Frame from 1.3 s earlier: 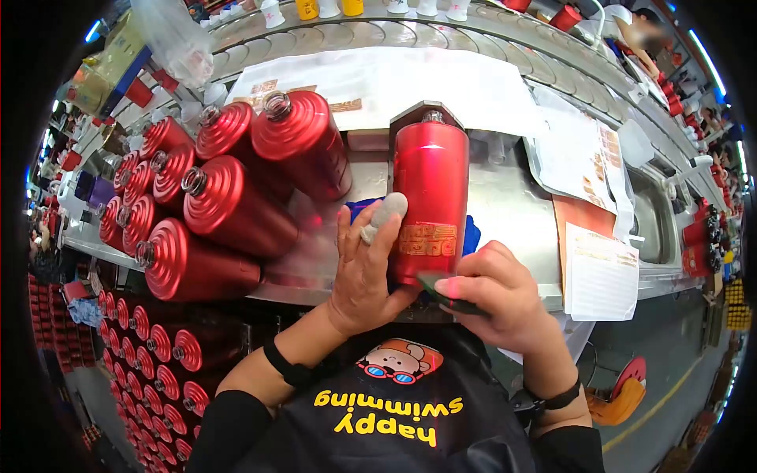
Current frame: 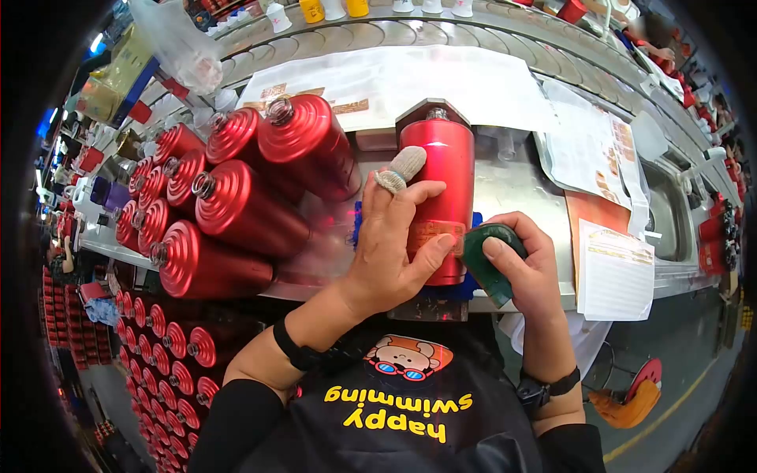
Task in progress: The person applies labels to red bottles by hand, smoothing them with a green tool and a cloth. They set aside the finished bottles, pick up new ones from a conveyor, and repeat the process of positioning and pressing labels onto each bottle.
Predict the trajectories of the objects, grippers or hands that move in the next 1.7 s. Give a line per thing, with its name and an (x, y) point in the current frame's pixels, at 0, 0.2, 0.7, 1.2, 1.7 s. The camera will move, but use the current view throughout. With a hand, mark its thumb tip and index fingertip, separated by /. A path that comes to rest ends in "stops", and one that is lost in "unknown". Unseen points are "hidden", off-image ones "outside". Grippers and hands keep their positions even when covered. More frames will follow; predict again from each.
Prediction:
dark green scraper tool: (490, 260) (491, 260) (492, 260) (491, 260) (446, 283)
left hand: (448, 237)/(435, 184) (448, 234)/(424, 171) (451, 238)/(424, 165) (442, 244)/(423, 164) (432, 282)/(384, 189)
right hand: (486, 241)/(484, 230) (488, 241)/(487, 230) (489, 241)/(488, 230) (492, 240)/(490, 231) (466, 272)/(459, 256)

